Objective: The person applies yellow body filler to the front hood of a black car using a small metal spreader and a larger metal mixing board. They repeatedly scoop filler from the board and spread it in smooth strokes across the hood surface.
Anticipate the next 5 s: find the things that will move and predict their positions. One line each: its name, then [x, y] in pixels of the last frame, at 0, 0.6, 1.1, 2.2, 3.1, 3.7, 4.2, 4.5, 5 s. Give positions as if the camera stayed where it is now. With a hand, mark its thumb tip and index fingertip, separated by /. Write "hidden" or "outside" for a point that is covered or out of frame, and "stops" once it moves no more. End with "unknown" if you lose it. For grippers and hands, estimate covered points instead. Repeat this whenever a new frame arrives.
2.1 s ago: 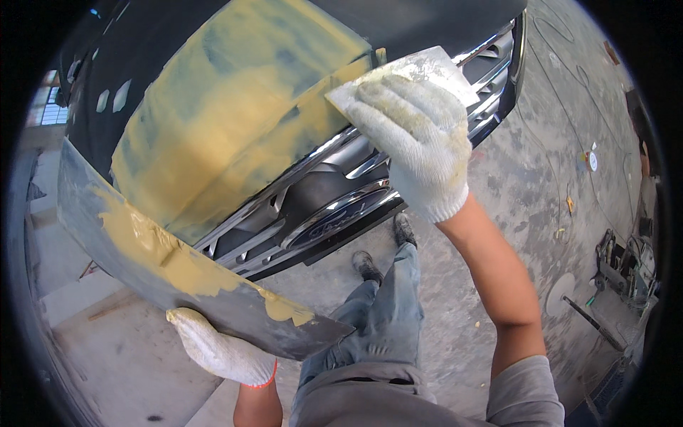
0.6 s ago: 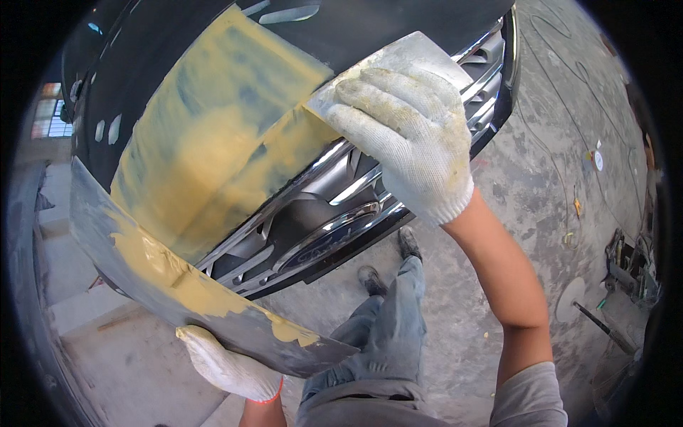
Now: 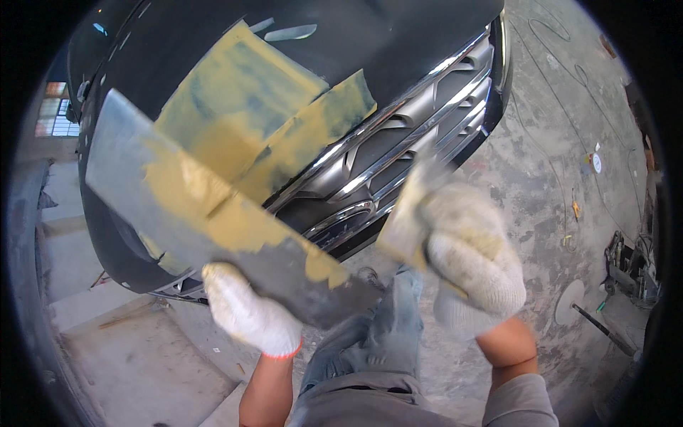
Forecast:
large metal mixing board: [219, 224] [187, 250] [195, 255] [137, 254] [226, 410] outside [363, 405] [618, 222] hidden
small metal spreader: [418, 219] [383, 112] [383, 141] [391, 290] outside outside outside [634, 343] [631, 113]
left hand: [216, 269]/[210, 259] [146, 275]/[171, 239] [164, 279]/[185, 254] [156, 313]/[176, 281] outside/[265, 419] outside outside/[387, 406] [556, 365]/[548, 338] unknown
right hand: [409, 271]/[404, 236] [363, 149]/[333, 124] [366, 179]/[343, 162] [410, 284]/[451, 219] outside outside/[452, 417] outside unknown

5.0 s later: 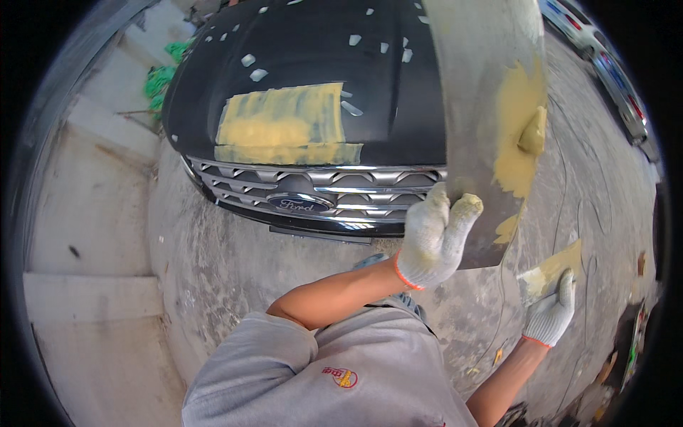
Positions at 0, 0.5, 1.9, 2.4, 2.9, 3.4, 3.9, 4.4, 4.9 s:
large metal mixing board: [493, 123] [386, 122] [331, 147] [335, 147] [332, 150] [356, 144] [345, 143] [349, 140] [359, 125]
small metal spreader: [553, 274] [544, 192] [461, 92] [468, 129] [464, 151] [467, 164] [468, 88] [472, 117] [472, 155]
left hand: [470, 199]/[465, 190] [386, 146]/[387, 155] [327, 174]/[336, 184] [324, 176]/[335, 186] [324, 175]/[320, 176] [343, 165]/[347, 175] [336, 174]/[339, 176] [341, 165]/[346, 174] [351, 145]/[344, 148]
right hand: [567, 275]/[565, 262] [553, 186]/[548, 176] [467, 101]/[446, 88] [466, 144]/[448, 127] [449, 165]/[444, 150] [451, 182]/[445, 167] [466, 92]/[450, 80] [471, 126]/[453, 113] [457, 174]/[451, 160]

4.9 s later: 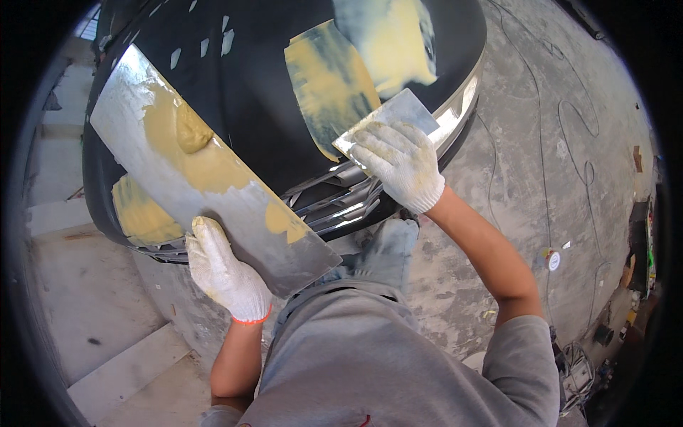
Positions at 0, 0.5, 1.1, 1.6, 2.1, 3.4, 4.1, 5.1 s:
large metal mixing board: [203, 179] [231, 158] [170, 184] [173, 214] [181, 190] [205, 169] [224, 153] [161, 195]
small metal spreader: [386, 128] [414, 151] [352, 39] [362, 150] [396, 94] [382, 27] [416, 132] [352, 4]
left hand: [197, 224]/[204, 213] [225, 199]/[242, 199] [159, 223]/[188, 205] [160, 242]/[184, 231] [171, 220]/[195, 213] [202, 209]/[219, 202] [209, 188]/[228, 190] [161, 231]/[194, 228]
right hand: [372, 163]/[354, 150] [393, 179]/[380, 160] [338, 59]/[308, 45] [348, 179]/[327, 164] [379, 113]/[356, 95] [365, 40]/[340, 27] [402, 159]/[389, 148] [354, 11]/[325, 10]

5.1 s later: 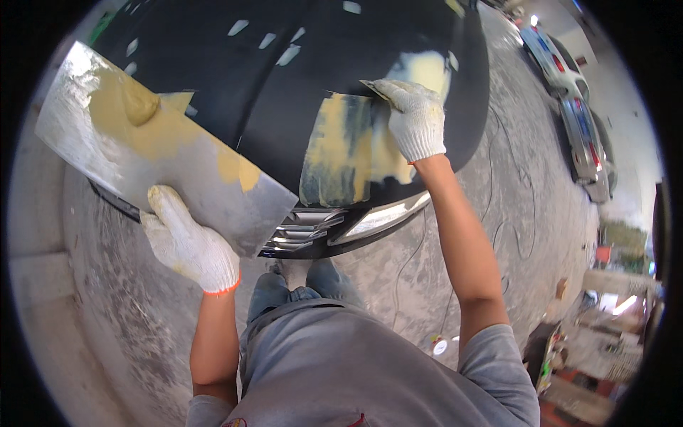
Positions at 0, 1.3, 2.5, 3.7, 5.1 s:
large metal mixing board: [162, 152] [192, 199] [270, 203] [229, 215] [265, 205]
small metal spreader: [398, 94] [386, 144] [376, 290] [394, 213] [403, 209]
left hand: [151, 188]/[170, 196] [190, 238]/[200, 241] [258, 239]/[268, 232] [217, 248]/[225, 239] [258, 242]/[253, 230]
right hand: [395, 100]/[377, 84] [379, 152]/[359, 136] [364, 298]/[361, 276] [379, 226]/[369, 209] [383, 229]/[379, 217]

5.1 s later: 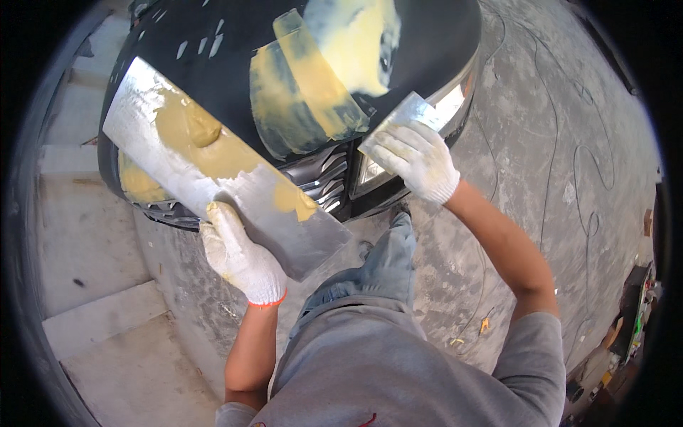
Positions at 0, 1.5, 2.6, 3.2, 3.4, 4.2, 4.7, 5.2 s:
large metal mixing board: [219, 171] [188, 162] [195, 139] [199, 136] [222, 115] [195, 155] [215, 114] [243, 121]
small metal spreader: [402, 128] [320, 2] [386, 94] [413, 105] [374, 98] [356, 22] [419, 91] [398, 162]
left hand: [212, 204]/[224, 197] [195, 193]/[222, 193] [180, 170]/[199, 172] [184, 169]/[205, 172] [211, 150]/[237, 157] [184, 183]/[208, 181] [195, 145]/[210, 145] [224, 150]/[251, 153]
right hand: [391, 161]/[373, 146] [323, 3]/[300, 10] [384, 124]/[357, 108] [406, 135]/[384, 114] [360, 125]/[335, 87] [365, 29]/[334, 27] [426, 128]/[402, 110] [400, 173]/[372, 147]

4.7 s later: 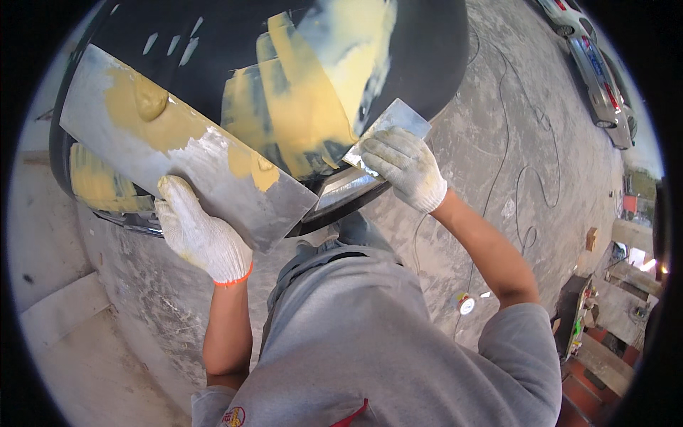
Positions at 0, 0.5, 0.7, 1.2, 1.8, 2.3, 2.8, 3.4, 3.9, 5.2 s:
large metal mixing board: [181, 144] [212, 157] [168, 191] [144, 215] [169, 160] [227, 50] [159, 145] [171, 213] [174, 203] [180, 173]
small metal spreader: [387, 137] [361, 222] [380, 148] [362, 168] [328, 218] [370, 19] outside [287, 7] [293, 19] outside
left hand: [163, 184]/[174, 175] [194, 193]/[217, 189] [153, 221]/[178, 210] [137, 251]/[152, 235] [185, 213]/[197, 195] [281, 109]/[272, 101] [190, 183]/[175, 188] [191, 252]/[184, 254] [182, 241]/[175, 243] [186, 218]/[185, 213]
right hand: [386, 172]/[368, 155] [361, 229]/[340, 208] [372, 169]/[352, 143] [346, 192]/[334, 177] [330, 252]/[291, 233] [373, 73]/[332, 30] [345, 17]/[306, 7] [298, 7]/[271, 15] [303, 20]/[274, 29] [310, 1]/[285, 4]

